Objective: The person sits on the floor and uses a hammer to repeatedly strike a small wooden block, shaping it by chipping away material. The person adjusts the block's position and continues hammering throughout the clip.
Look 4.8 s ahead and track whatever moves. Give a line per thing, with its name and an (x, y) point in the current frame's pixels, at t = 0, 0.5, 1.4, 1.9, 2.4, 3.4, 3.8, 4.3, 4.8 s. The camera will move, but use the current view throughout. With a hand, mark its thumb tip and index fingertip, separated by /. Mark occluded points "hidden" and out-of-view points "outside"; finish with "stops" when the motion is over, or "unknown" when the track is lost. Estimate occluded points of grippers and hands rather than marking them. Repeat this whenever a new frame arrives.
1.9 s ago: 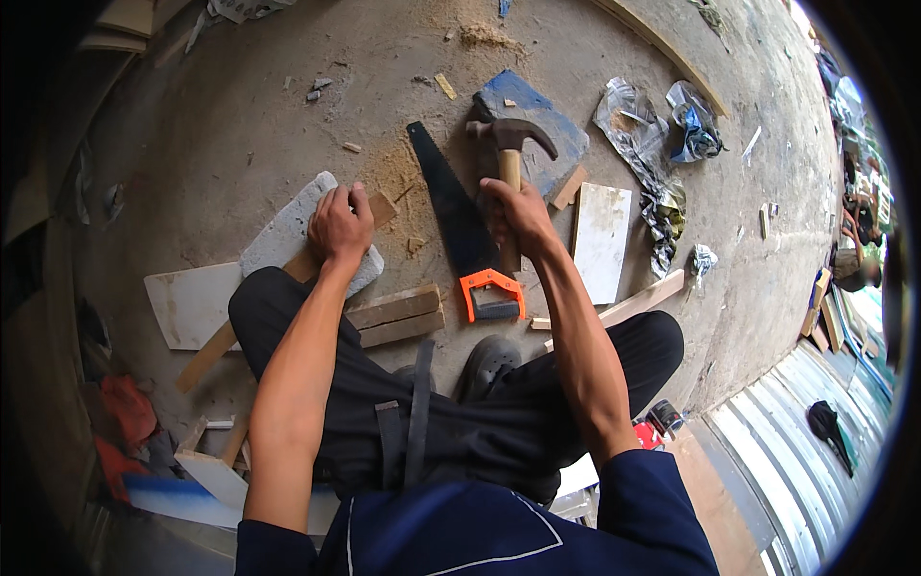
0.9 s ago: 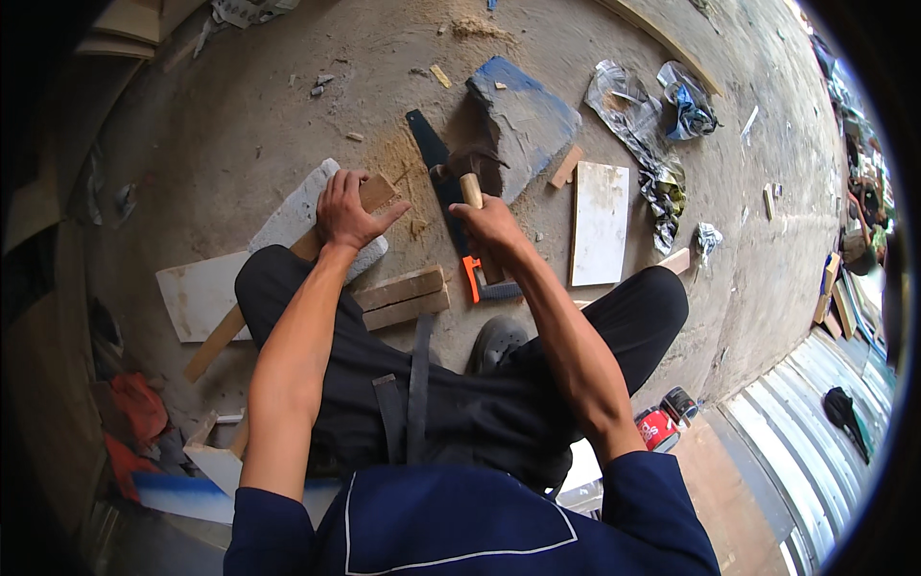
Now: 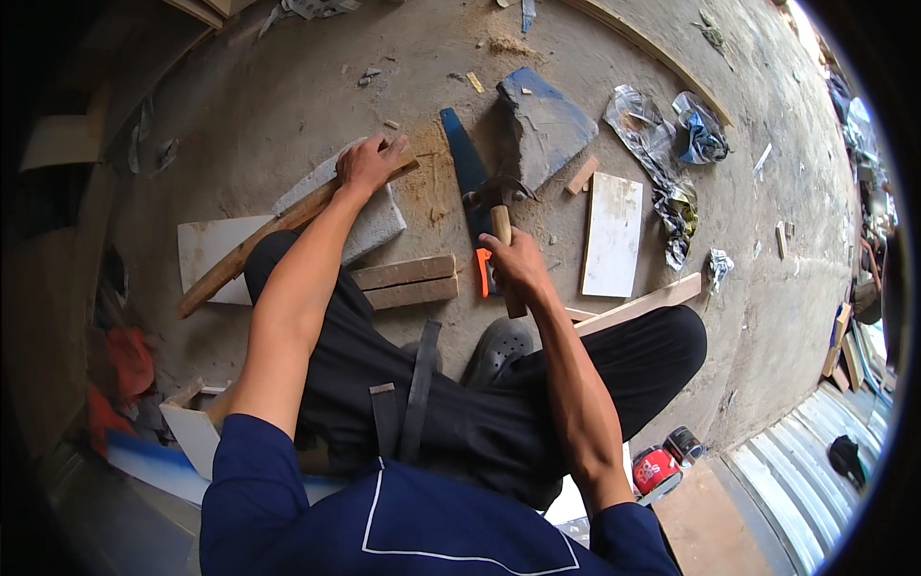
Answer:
claw hammer with wooden handle: (501, 225) (498, 229) (482, 199) (484, 202) (484, 205) (477, 208) (470, 236) (483, 221) (476, 207)
long weathered wooden beam with nail: (292, 219) (290, 215) (325, 220) (259, 243) (253, 248) (335, 215) (336, 213) (304, 212) (302, 204)
left hand: (407, 139)/(386, 150) (407, 147)/(389, 162) (389, 160)/(385, 178) (392, 164)/(390, 182) (388, 167)/(387, 185) (384, 163)/(381, 180) (398, 161)/(386, 176) (397, 152)/(386, 165) (393, 143)/(385, 161)
right hand: (483, 236)/(492, 247) (481, 242)/(492, 252) (468, 213)/(483, 218) (463, 213)/(477, 211) (468, 214)/(479, 219) (461, 217)/(472, 219) (452, 243)/(461, 245) (468, 228)/(478, 232) (464, 219)/(475, 221)

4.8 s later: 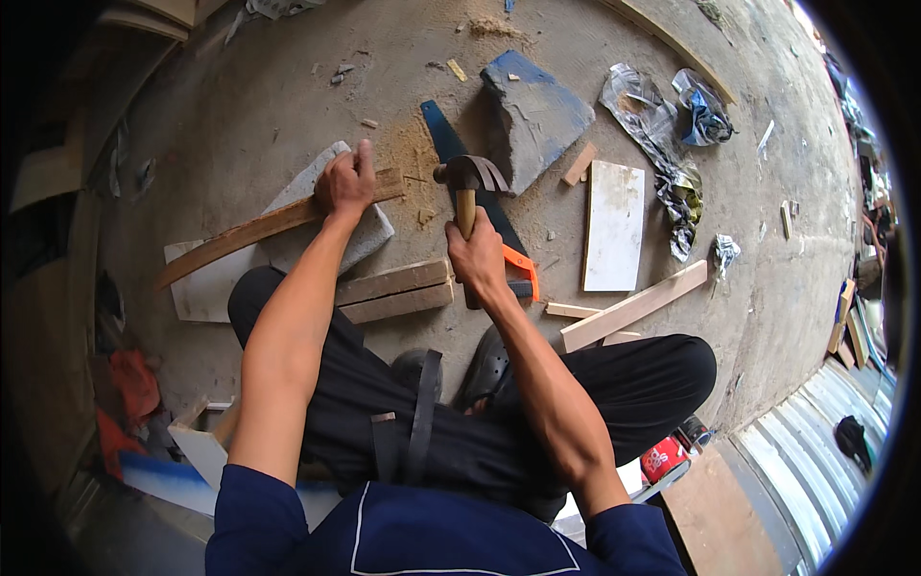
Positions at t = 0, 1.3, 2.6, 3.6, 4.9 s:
claw hammer with wooden handle: (465, 209) (466, 183) (449, 188) (473, 135) (521, 223)
long weathered wooden beam with nail: (281, 220) (243, 286) (314, 228) (295, 234) (283, 265)
left hand: (371, 146)/(365, 164) (370, 157)/(369, 171) (355, 149)/(361, 167) (351, 159)/(362, 181) (427, 214)/(389, 187)
right hand: (453, 223)/(465, 224) (447, 203)/(459, 186) (441, 203)/(451, 199) (451, 151)/(460, 155) (508, 253)/(524, 247)

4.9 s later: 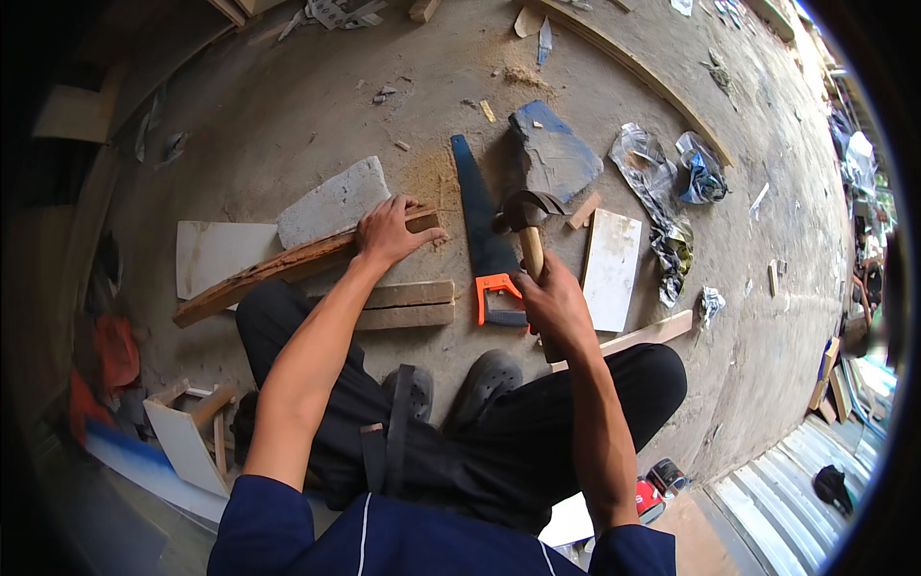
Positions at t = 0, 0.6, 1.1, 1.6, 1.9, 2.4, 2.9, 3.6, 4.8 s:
claw hammer with wooden handle: (531, 249) (514, 259) (507, 257) (508, 240) (489, 232) (467, 214) (469, 207) (472, 205) (500, 202)
long weathered wooden beam with nail: (302, 258) (308, 262) (318, 255) (321, 260) (326, 260) (332, 260) (337, 259) (336, 258) (365, 194)
left hand: (445, 235)/(413, 206) (421, 208)/(407, 186) (426, 215)/(404, 189) (423, 218)/(396, 187) (425, 216)/(397, 189) (428, 219)/(405, 195) (430, 222)/(411, 199) (428, 221)/(410, 199) (389, 200)/(379, 166)
right hand: (517, 274)/(531, 271) (502, 283)/(515, 280) (496, 281)/(510, 280) (495, 262)/(508, 260) (480, 253)/(495, 249) (457, 228)/(473, 219) (466, 225)/(478, 215) (469, 225)/(481, 217) (496, 228)/(505, 223)

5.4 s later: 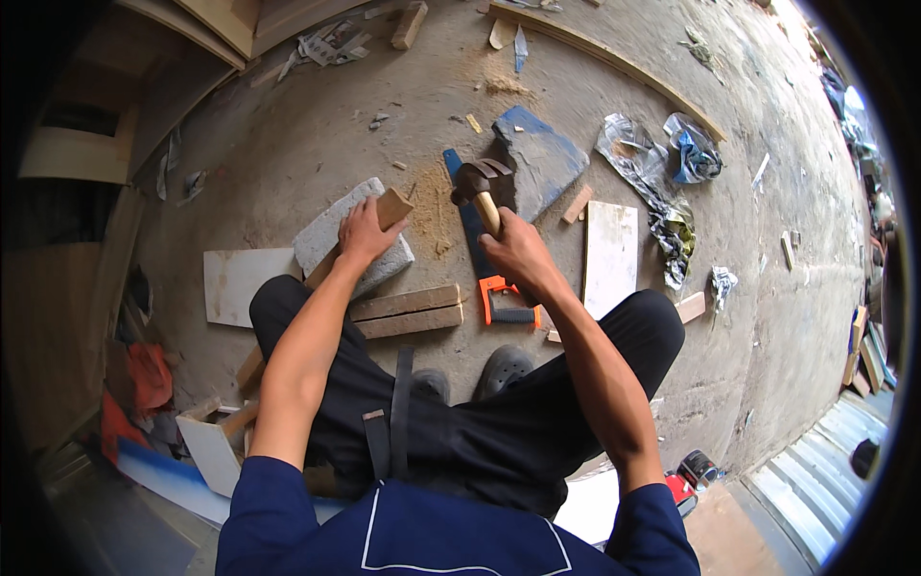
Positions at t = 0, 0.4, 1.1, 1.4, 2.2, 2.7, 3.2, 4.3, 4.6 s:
claw hammer with wooden handle: (486, 210) (495, 229) (495, 200) (480, 225) (523, 170) (497, 186) (479, 208) (466, 151) (454, 168)
long weathered wooden beam with nail: (318, 272) (345, 264) (345, 274) stops
left hand: (405, 223)/(375, 197) (422, 234)/(397, 209) (397, 203)/(394, 228) stops
right hand: (489, 235)/(499, 230) (485, 243)/(500, 248) (479, 204)/(489, 215) (467, 235)/(476, 238) (497, 176)/(506, 195) (481, 203)/(494, 209) (472, 218)/(478, 218) (459, 174)/(469, 173) (468, 186)/(477, 186)

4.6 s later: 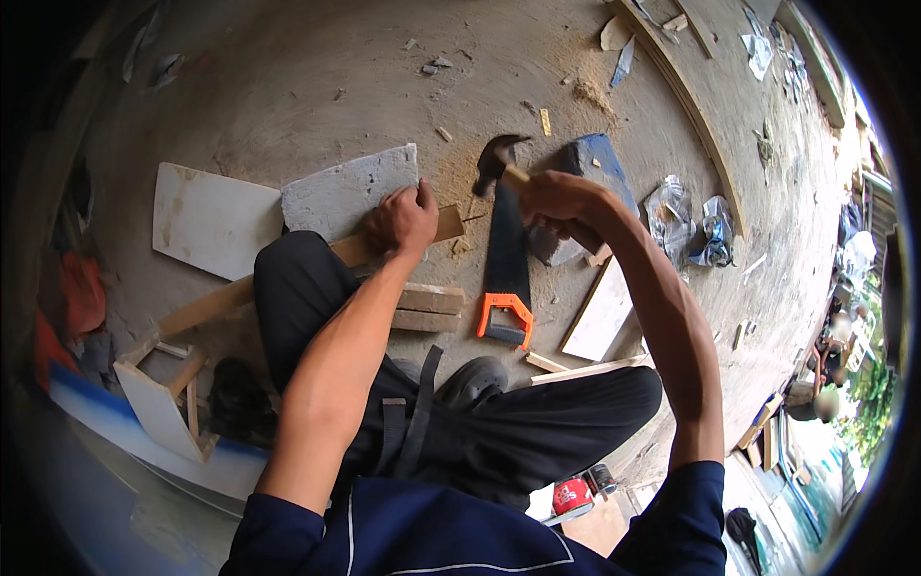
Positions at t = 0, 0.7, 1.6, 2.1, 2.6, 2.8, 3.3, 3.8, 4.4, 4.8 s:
claw hammer with wooden handle: (517, 179) (540, 235) (538, 235) (518, 250) (532, 241) (525, 237) (530, 240) (492, 268) (509, 232) (572, 263)
long weathered wooden beam with nail: (343, 252) (344, 253) (340, 250) (337, 251) (337, 251) (335, 250) (335, 253) (336, 249) (336, 244) (314, 253)
left hand: (425, 179)/(416, 202) (423, 179)/(414, 203) (417, 176)/(407, 199) (417, 176)/(405, 196) (418, 176)/(407, 196) (418, 176)/(406, 196) (413, 179)/(405, 201) (416, 176)/(407, 197) (422, 168)/(405, 190) (433, 216)/(422, 190)
right hand: (526, 209)/(535, 213) (525, 254)/(527, 251) (520, 256)/(523, 249) (504, 273)/(505, 265) (513, 261)/(514, 253) (511, 259)/(512, 251) (515, 261)/(517, 254) (482, 287)/(485, 279) (494, 256)/(496, 251) (556, 281)/(557, 283)

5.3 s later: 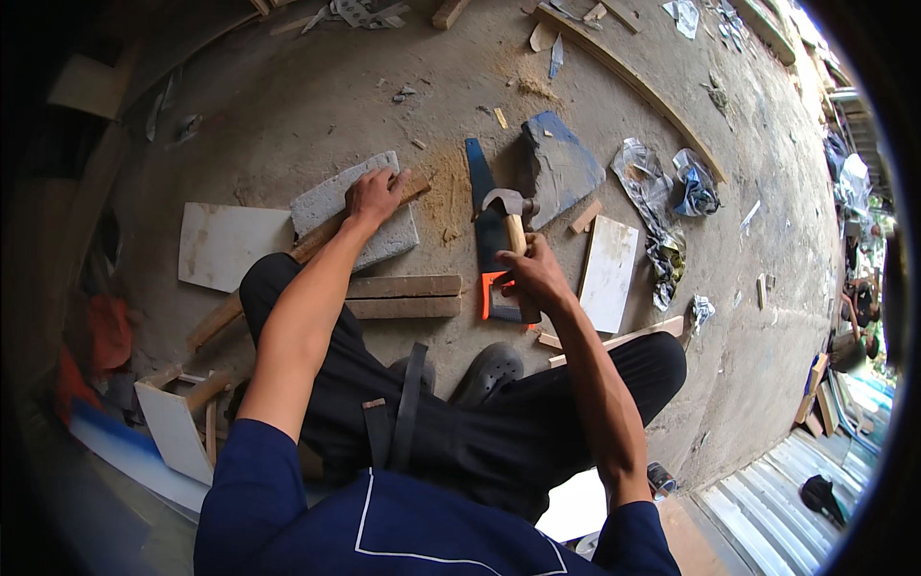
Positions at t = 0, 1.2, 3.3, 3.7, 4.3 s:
claw hammer with wooden handle: (517, 236) (476, 214) (430, 179) (411, 178) (397, 180)
long weathered wooden beam with nail: (309, 245) (297, 233) (289, 258) (281, 264) (313, 248)
left hand: (408, 172)/(390, 185) (401, 181)/(394, 197) (361, 187)/(364, 203) stops
right hand: (499, 250)/(515, 241) (467, 232)/(481, 220) (458, 151)/(468, 167) (460, 133)/(460, 159) (422, 146)/(430, 168)

